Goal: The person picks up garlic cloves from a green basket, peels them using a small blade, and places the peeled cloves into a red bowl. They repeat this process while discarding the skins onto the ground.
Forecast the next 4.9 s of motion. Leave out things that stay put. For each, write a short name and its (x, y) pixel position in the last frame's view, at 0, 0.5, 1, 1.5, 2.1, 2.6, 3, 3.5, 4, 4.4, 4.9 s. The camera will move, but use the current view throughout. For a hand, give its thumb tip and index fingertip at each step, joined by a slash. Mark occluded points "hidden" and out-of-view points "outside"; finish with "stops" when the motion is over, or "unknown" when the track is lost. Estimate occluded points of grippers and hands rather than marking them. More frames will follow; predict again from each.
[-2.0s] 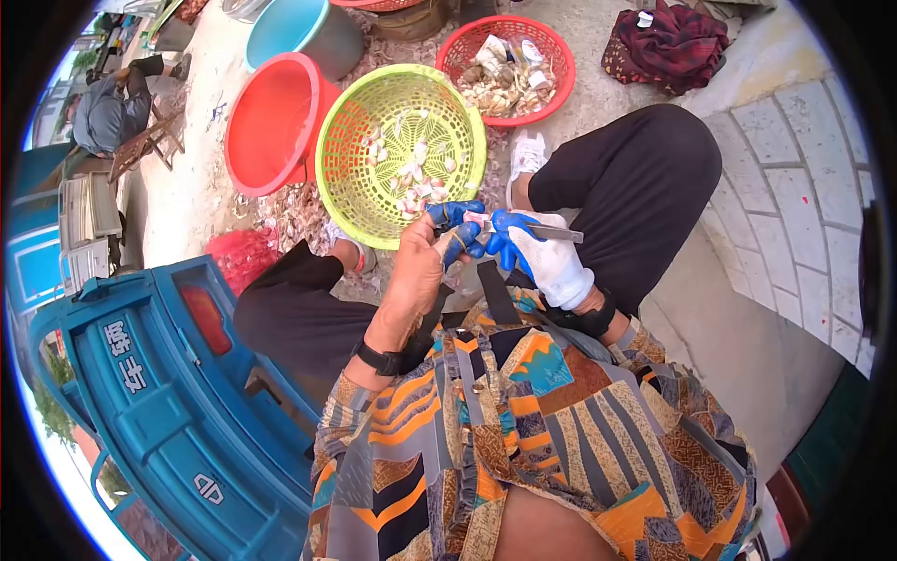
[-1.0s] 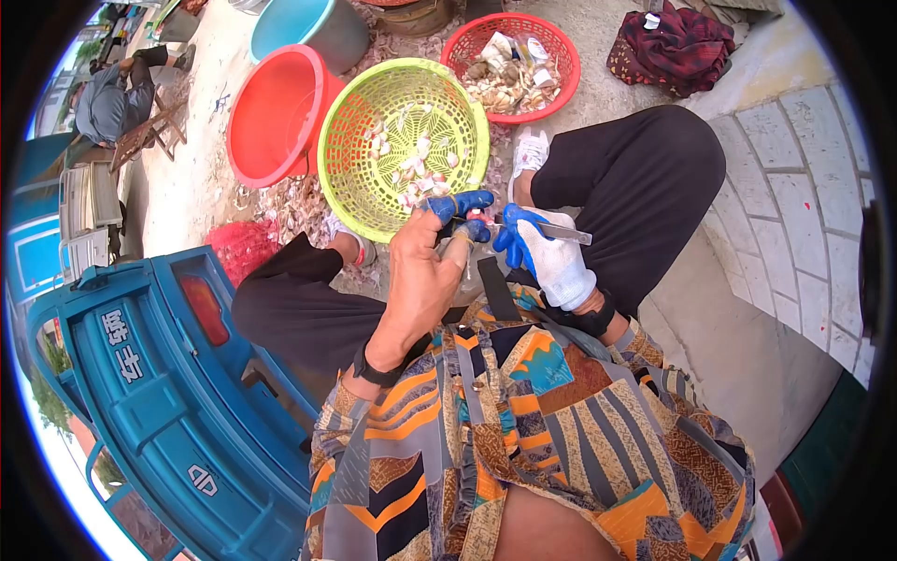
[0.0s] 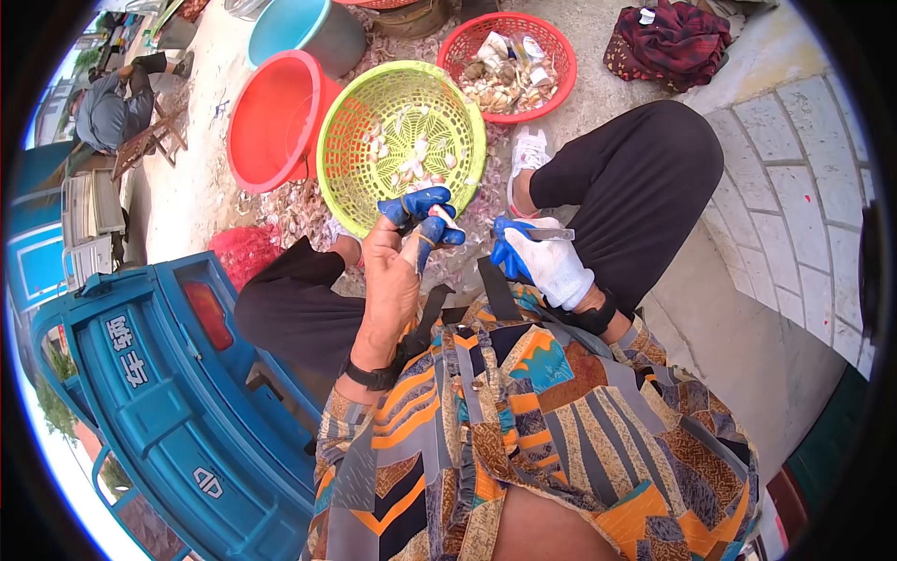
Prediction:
small metal blade: (544, 234) (537, 234) (536, 237) (538, 237) (549, 237) (540, 243) (527, 244) (542, 239) (576, 224) (546, 223) (525, 217)
garlic clove: (442, 215) (464, 247) (468, 253) (472, 245) (451, 227) (461, 233) (463, 221) (470, 227) (457, 236) (353, 175) hidden
left hand: (439, 219)/(443, 202) (456, 245)/(462, 231) (462, 250)/(466, 240) (472, 247)/(477, 232) (444, 227)/(450, 214) (460, 236)/(463, 220) (445, 222)/(454, 205) (457, 225)/(473, 214) (452, 231)/(461, 215) (337, 167)/(353, 149) (325, 146)/(334, 148)
right hand: (506, 232)/(500, 230) (505, 238)/(484, 236) (506, 235)/(481, 241) (502, 239)/(488, 237) (503, 229)/(497, 233) (497, 241)/(494, 230) (486, 247)/(486, 233) (498, 239)/(492, 227) (531, 203)/(516, 205) (500, 213)/(492, 214) (484, 213)/(484, 219)

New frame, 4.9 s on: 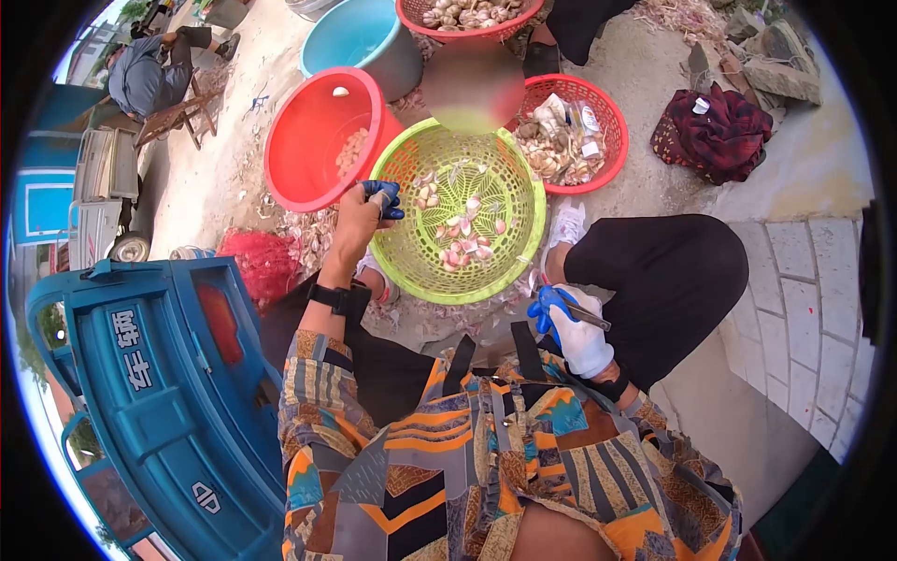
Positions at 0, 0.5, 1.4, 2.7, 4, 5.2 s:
small metal blade: (580, 313) (561, 313) (588, 322) (596, 335) (588, 335) (586, 341)
garlic clove: hidden hidden (519, 291) (538, 336) (528, 335) (534, 314)
left hand: (386, 190)/(393, 193) (436, 234)/(429, 220) (519, 295)/(528, 281) (537, 342)/(537, 329) (522, 343)/(528, 334) (526, 316)/(531, 302)
right hand: (545, 303)/(542, 307) (536, 310)/(537, 304) (548, 322)/(544, 306) (572, 334)/(547, 338) (561, 336)/(539, 330) (553, 339)/(552, 327)

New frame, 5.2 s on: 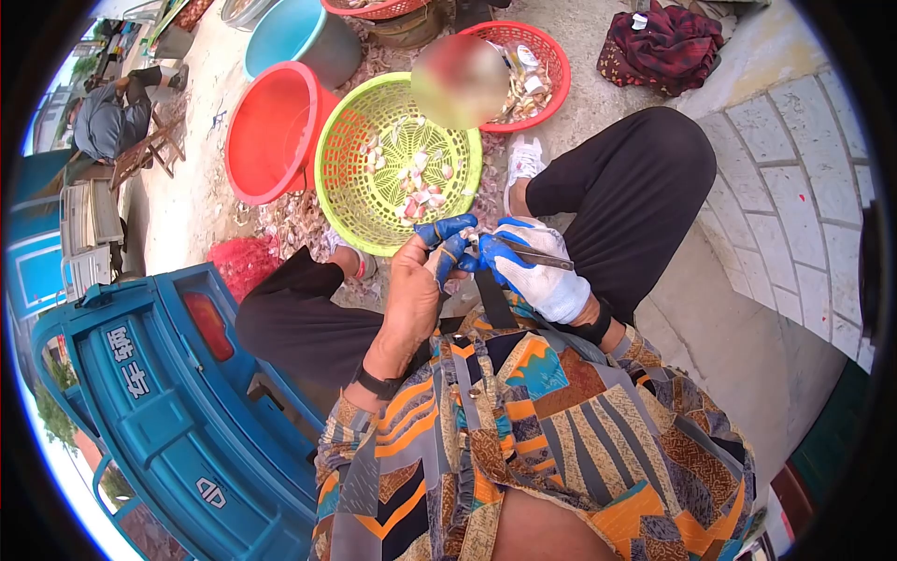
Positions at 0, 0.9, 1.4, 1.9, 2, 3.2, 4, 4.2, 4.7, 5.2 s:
small metal blade: (530, 254) (537, 254) (563, 238) (554, 236) (549, 234) (518, 252) (524, 278) (528, 275) (537, 275) (540, 243)
garlic clove: (468, 237) (475, 238) (417, 240) hidden hidden hidden hidden hidden hidden hidden
garlic clove: hidden hidden hidden hidden hidden (453, 206) (468, 229) (470, 225) (464, 229) (470, 239)
left hand: (458, 239)/(465, 226) (467, 244)/(475, 231) (401, 229)/(412, 215) (321, 139)/(327, 134) (353, 175)/(349, 167) (435, 210)/(454, 205) (458, 232)/(466, 222) (454, 228)/(465, 211) (461, 242)/(465, 223) (460, 255)/(466, 226)
right hand: (490, 257)/(488, 245) (493, 252)/(488, 238) (516, 222)/(508, 223) (510, 224)/(504, 228) (505, 222)/(498, 224) (481, 251)/(492, 228) (486, 263)/(494, 251) (486, 264)/(495, 249) (493, 265)/(497, 248) (505, 245)/(494, 236)

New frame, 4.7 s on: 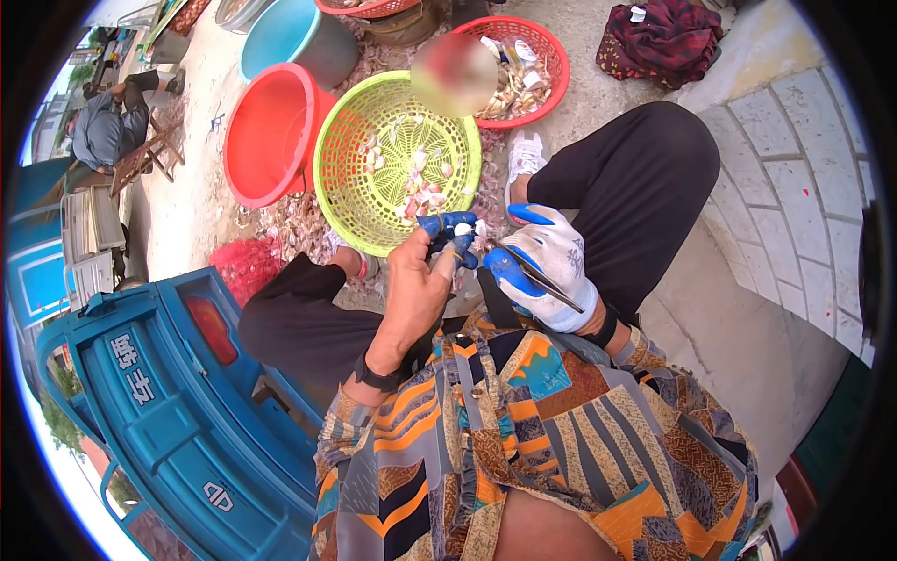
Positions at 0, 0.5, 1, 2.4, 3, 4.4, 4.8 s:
small metal blade: (538, 278) (541, 244) (517, 295) (573, 237) (557, 233) (541, 230) (544, 233)
garlic clove: (464, 230) (470, 240) (470, 240) (464, 252) hidden hidden hidden
left hand: (461, 244)/(465, 224) (460, 258)/(466, 228) (452, 261)/(469, 230) (452, 244)/(467, 239) (263, 110)/(279, 100) (368, 154)/(380, 142) (380, 172)/(396, 172)
right hand: (493, 268)/(497, 251) (506, 246)/(495, 237) (479, 284)/(488, 265) (528, 226)/(509, 220) (514, 228)/(500, 218) (498, 234)/(492, 219) (500, 237)/(494, 220)

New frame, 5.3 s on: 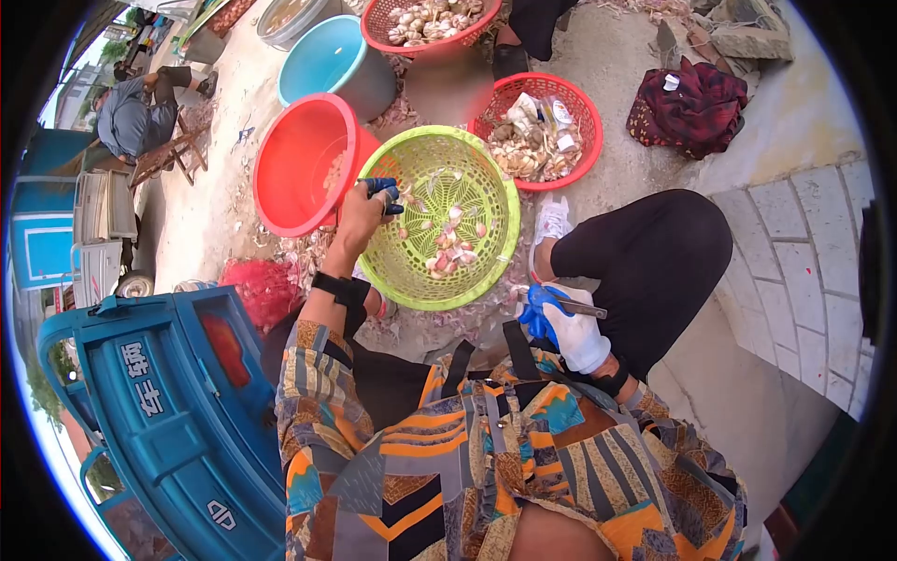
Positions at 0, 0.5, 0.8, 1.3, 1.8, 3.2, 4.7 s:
small metal blade: (576, 307) (574, 301) (544, 305) (566, 319) (544, 331) (580, 310) (573, 314)
garlic clove: hidden hidden (458, 215) (509, 294) (500, 297) (494, 285) (509, 317)
left hand: (387, 190)/(392, 186) (456, 222)/(448, 211) (457, 227)/(456, 220) (506, 304)/(514, 289) (496, 309)/(507, 298) (492, 294)/(498, 286) (502, 321)/(508, 302)
right hand: (538, 312)/(535, 292) (533, 300)/(529, 288) (521, 310)/(534, 296) (529, 324)/(533, 303) (525, 332)/(539, 313) (543, 307)/(531, 299) (549, 315)/(528, 309)

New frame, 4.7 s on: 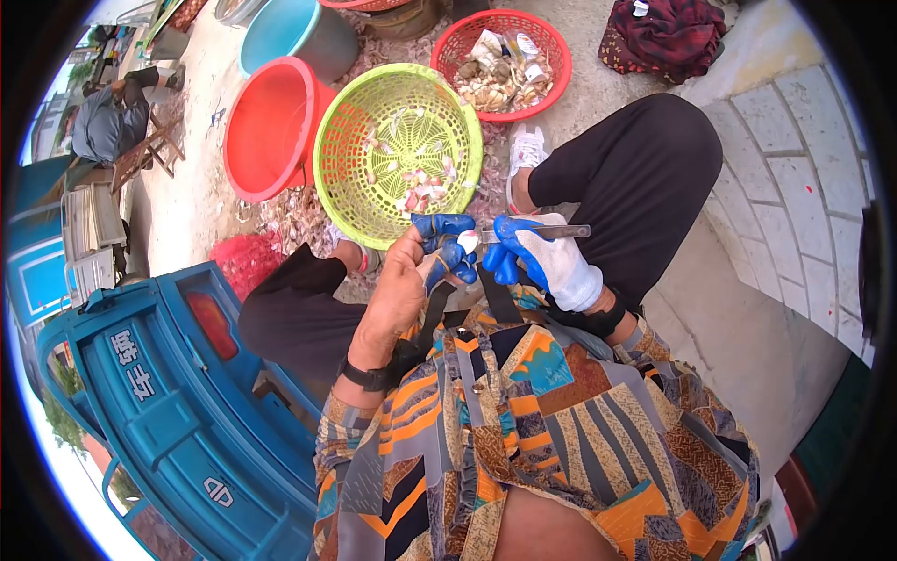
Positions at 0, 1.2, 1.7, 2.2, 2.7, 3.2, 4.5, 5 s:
small metal blade: (541, 233) (534, 238) (532, 251) (520, 258) (541, 245) (562, 234) (510, 226) (532, 221)
garlic clove: (468, 241) (462, 233) (448, 226) (457, 227) (465, 240) (462, 248) hidden hidden
garlic clove: hidden hidden hidden hidden hidden hidden (396, 158) (467, 220)
left hand: (459, 244)/(467, 225) (461, 237)/(473, 220) (435, 230)/(448, 214) (444, 231)/(458, 213) (455, 242)/(474, 229) (458, 247)/(467, 238) (394, 163)/(390, 162) (459, 233)/(460, 215)
right hand: (513, 235)/(489, 231) (496, 246)/(495, 247) (487, 259)/(488, 241) (480, 263)/(490, 251) (498, 254)/(491, 247) (514, 226)/(508, 219) (481, 239)/(488, 218) (499, 215)/(483, 224)

